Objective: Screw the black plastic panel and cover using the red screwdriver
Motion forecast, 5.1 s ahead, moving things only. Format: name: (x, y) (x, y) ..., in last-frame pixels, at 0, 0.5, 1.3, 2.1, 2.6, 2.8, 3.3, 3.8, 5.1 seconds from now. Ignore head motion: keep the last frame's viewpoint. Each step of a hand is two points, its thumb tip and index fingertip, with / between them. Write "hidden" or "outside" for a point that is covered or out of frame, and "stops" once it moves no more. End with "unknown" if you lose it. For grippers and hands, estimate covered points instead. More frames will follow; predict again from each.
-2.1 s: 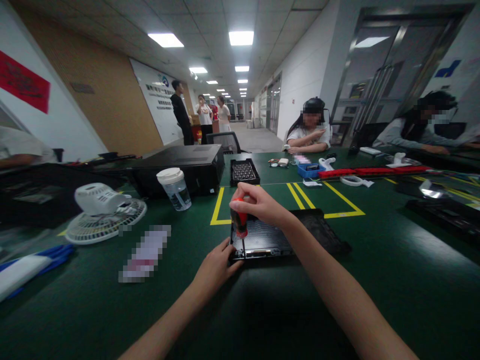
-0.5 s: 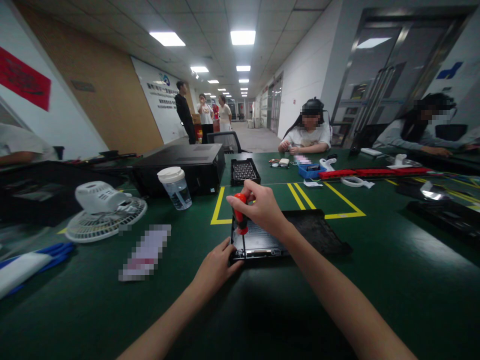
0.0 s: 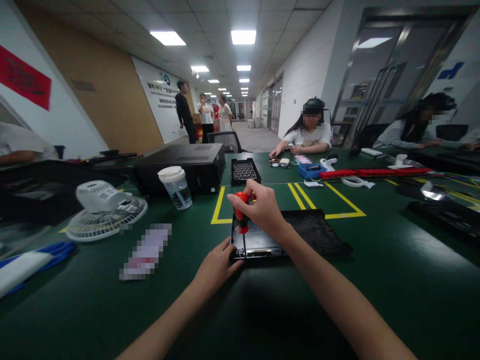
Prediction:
right hand: (230, 196)/(248, 201) (230, 196)/(249, 201) (235, 197)/(223, 200) (238, 200)/(239, 209) (238, 199)/(231, 211) (237, 200)/(229, 211) (237, 198)/(230, 208) (237, 197)/(232, 206) (233, 202)/(236, 204)

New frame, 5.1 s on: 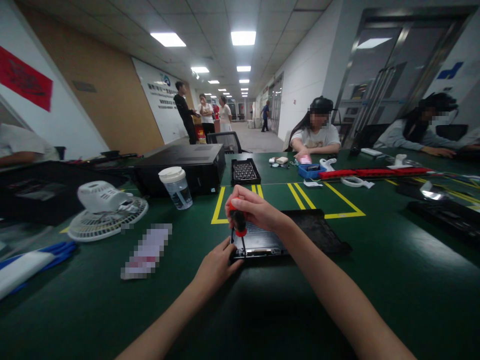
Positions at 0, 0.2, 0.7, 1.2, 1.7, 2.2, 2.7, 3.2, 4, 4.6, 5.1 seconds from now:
right hand: (232, 202)/(236, 204) (232, 203)/(238, 203) (231, 204)/(241, 203) (229, 204)/(241, 204) (230, 200)/(245, 203) (230, 198)/(249, 203) (229, 198)/(251, 204) (226, 201)/(242, 203) (242, 187)/(233, 201) (240, 192)/(233, 199) (240, 194)/(232, 203)

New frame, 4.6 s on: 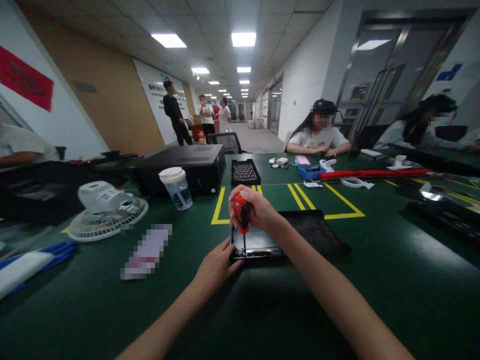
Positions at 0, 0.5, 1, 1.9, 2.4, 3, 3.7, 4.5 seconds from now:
right hand: (241, 193)/(233, 200) (240, 195)/(232, 203) (235, 200)/(230, 206) (232, 199)/(236, 203) (233, 198)/(243, 202) (238, 191)/(249, 201) (248, 187)/(239, 198) (240, 194)/(231, 206)

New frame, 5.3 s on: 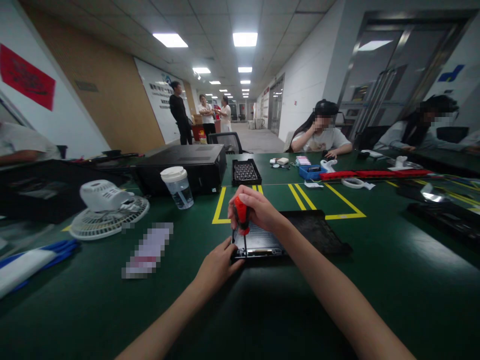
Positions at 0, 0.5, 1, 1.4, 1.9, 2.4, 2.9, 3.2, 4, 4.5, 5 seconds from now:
right hand: (240, 197)/(236, 202) (238, 198)/(242, 202) (236, 200)/(242, 202) (235, 202)/(241, 202) (234, 203)/(242, 201) (233, 203)/(241, 200) (232, 208)/(234, 206) (231, 210)/(235, 211) (232, 205)/(238, 207) (233, 203)/(239, 207) (243, 194)/(236, 209)

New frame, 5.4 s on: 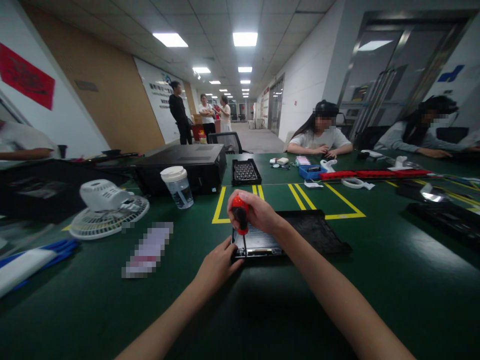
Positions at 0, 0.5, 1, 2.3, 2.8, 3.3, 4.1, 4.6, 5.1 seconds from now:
right hand: (241, 195)/(232, 208) (239, 196)/(231, 209) (240, 194)/(231, 207) (234, 201)/(230, 208) stops

